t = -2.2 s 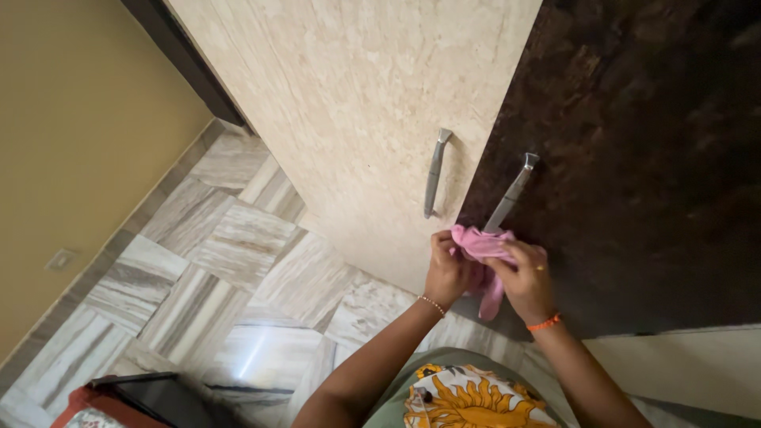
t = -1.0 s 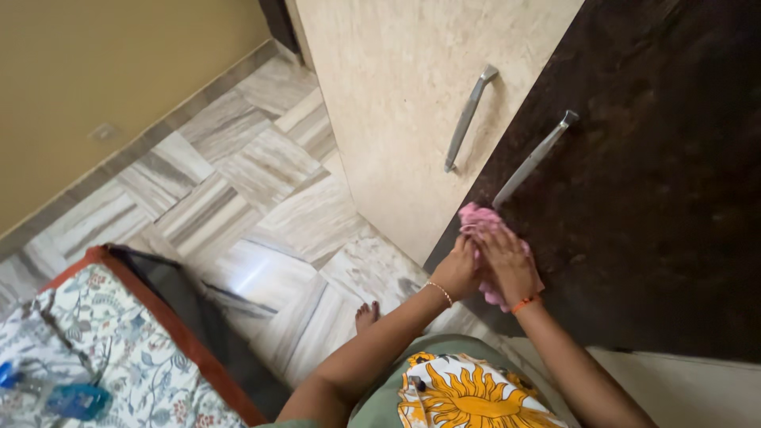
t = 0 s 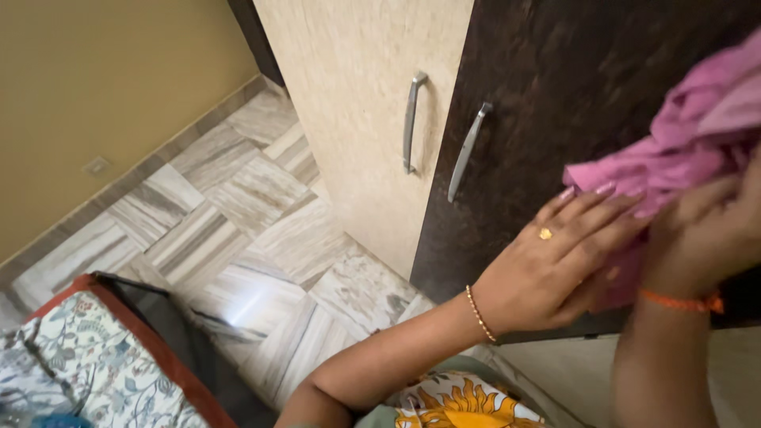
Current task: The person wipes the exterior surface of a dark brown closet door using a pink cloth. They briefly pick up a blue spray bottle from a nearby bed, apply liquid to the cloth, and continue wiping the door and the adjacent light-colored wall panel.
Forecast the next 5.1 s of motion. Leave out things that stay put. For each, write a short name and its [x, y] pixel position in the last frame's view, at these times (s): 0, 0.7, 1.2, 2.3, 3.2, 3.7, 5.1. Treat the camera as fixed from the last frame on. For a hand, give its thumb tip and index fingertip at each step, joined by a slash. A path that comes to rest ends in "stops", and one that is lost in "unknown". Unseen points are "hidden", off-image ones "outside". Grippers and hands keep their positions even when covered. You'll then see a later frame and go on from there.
pink cloth: [678, 155] [543, 107] [540, 35] [372, 28] [369, 43] outside outside
left hand: [612, 272]/[628, 218] [567, 173]/[566, 91] [611, 64]/outside [425, 4]/outside [415, 61]/[430, 12] outside outside

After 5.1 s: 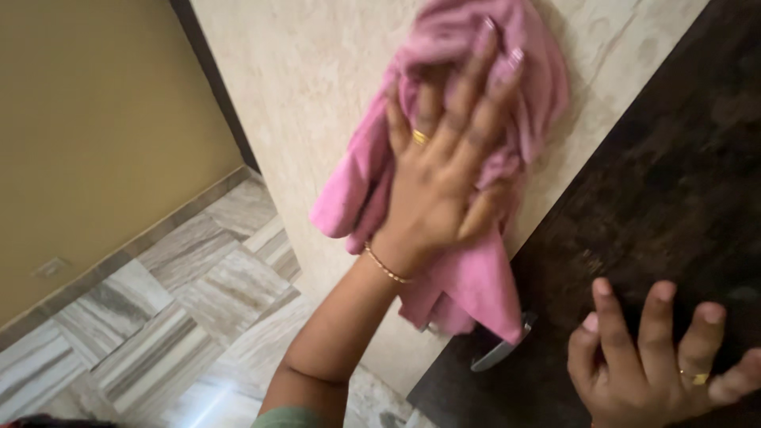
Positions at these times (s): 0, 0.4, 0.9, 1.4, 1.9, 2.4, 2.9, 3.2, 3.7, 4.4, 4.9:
pink cloth: [446, 166] [321, 111] [296, 209] [410, 242] [593, 272] [510, 237] [339, 231] [357, 264] [391, 232] [320, 253] [340, 276]
left hand: [506, 159]/[501, 75] [309, 35]/outside [284, 167]/[262, 146] [452, 229]/[445, 168] [711, 394]/outside [554, 271]/[579, 194] [332, 192]/[311, 153] [351, 229]/[332, 198] [451, 239]/[465, 192] [317, 220]/[311, 187] [344, 256]/[338, 223]
right hand: [597, 328]/[612, 292] [602, 349]/[617, 308] [606, 335]/[623, 305] [601, 341]/[614, 304] [604, 343]/[636, 326] [600, 349]/[601, 322] [608, 334]/[599, 300] [606, 327]/[597, 293] [609, 332]/[597, 298] [623, 351]/[625, 330] [619, 341]/[622, 314]

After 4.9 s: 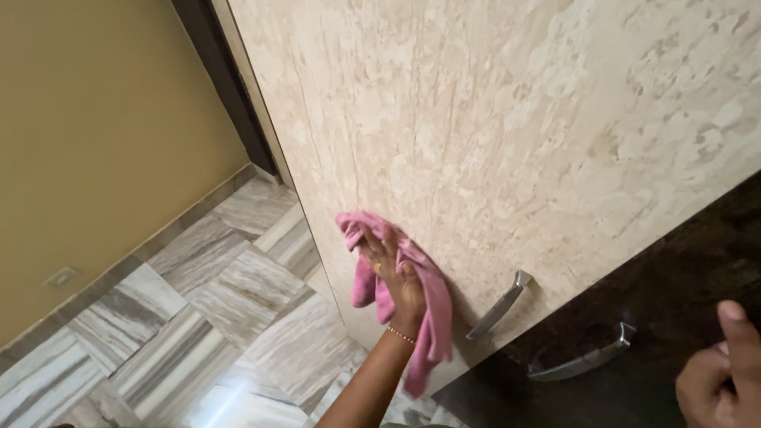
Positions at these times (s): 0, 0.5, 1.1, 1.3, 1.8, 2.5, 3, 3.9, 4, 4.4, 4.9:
pink cloth: [402, 285] [513, 239] [555, 295] [563, 277] [551, 284] [642, 357] [687, 374] [673, 305] [667, 309] [673, 303] outside
left hand: [406, 263]/[395, 226] [623, 301]/[667, 229] [585, 318]/[646, 291] [638, 318]/[671, 268] [613, 224]/[507, 178] outside outside outside outside outside outside
right hand: [726, 350]/[732, 321] [736, 353]/[747, 319] [744, 362]/[746, 322] [746, 360]/[746, 317] [736, 361]/[731, 320] [753, 379]/[748, 337] [759, 380]/[753, 341] outside outside/[760, 333] outside [756, 380]/outside

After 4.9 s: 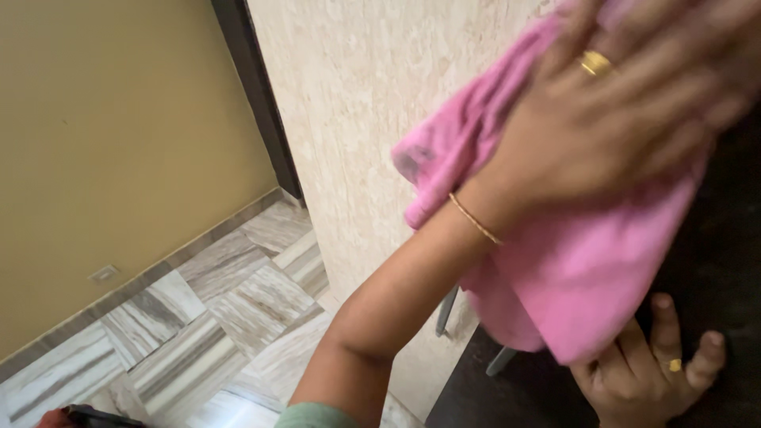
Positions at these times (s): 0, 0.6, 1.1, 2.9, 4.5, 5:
pink cloth: [565, 190] [575, 227] [509, 220] [455, 215] outside [696, 271]
left hand: [700, 136]/[740, 83] [705, 258]/outside [569, 105]/[571, 40] [512, 222]/[532, 195] [543, 221]/[533, 168] [583, 261]/[537, 187]
right hand: [586, 313]/[607, 308] [582, 313]/[598, 303] [563, 316]/[573, 301] [546, 254]/[576, 220] outside [665, 219]/[673, 206]

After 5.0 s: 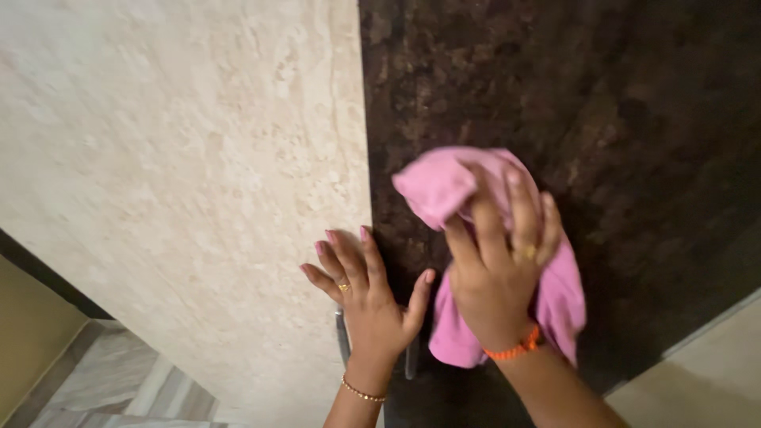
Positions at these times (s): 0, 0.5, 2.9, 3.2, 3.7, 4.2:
pink cloth: [497, 250] hidden [604, 340] [491, 323] [613, 323] [604, 301]
left hand: [427, 272]/[359, 230] [426, 276]/[372, 239] [434, 297]/[383, 257] [434, 302]/[388, 261] [434, 311]/[389, 265] [435, 311]/[389, 267]

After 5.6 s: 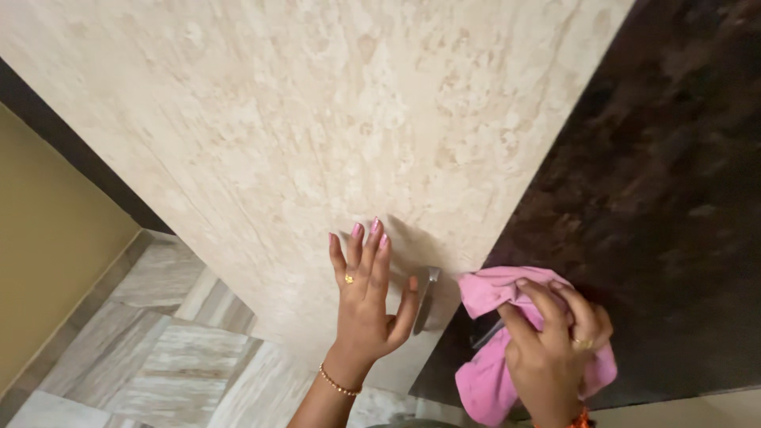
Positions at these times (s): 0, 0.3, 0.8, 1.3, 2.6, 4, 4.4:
pink cloth: [529, 339] [501, 321] [473, 326] [614, 329] [737, 355] outside outside
left hand: [411, 280]/[383, 235] [386, 280]/[358, 233] [378, 281]/[345, 235] [444, 295]/[423, 251] [583, 293]/[583, 253] [732, 325]/[715, 279] [752, 329]/[742, 286]
right hand: [518, 322]/[507, 313] [494, 305]/[478, 289] [468, 312]/[448, 285] [660, 325]/[645, 278] [732, 312]/[760, 291] outside outside

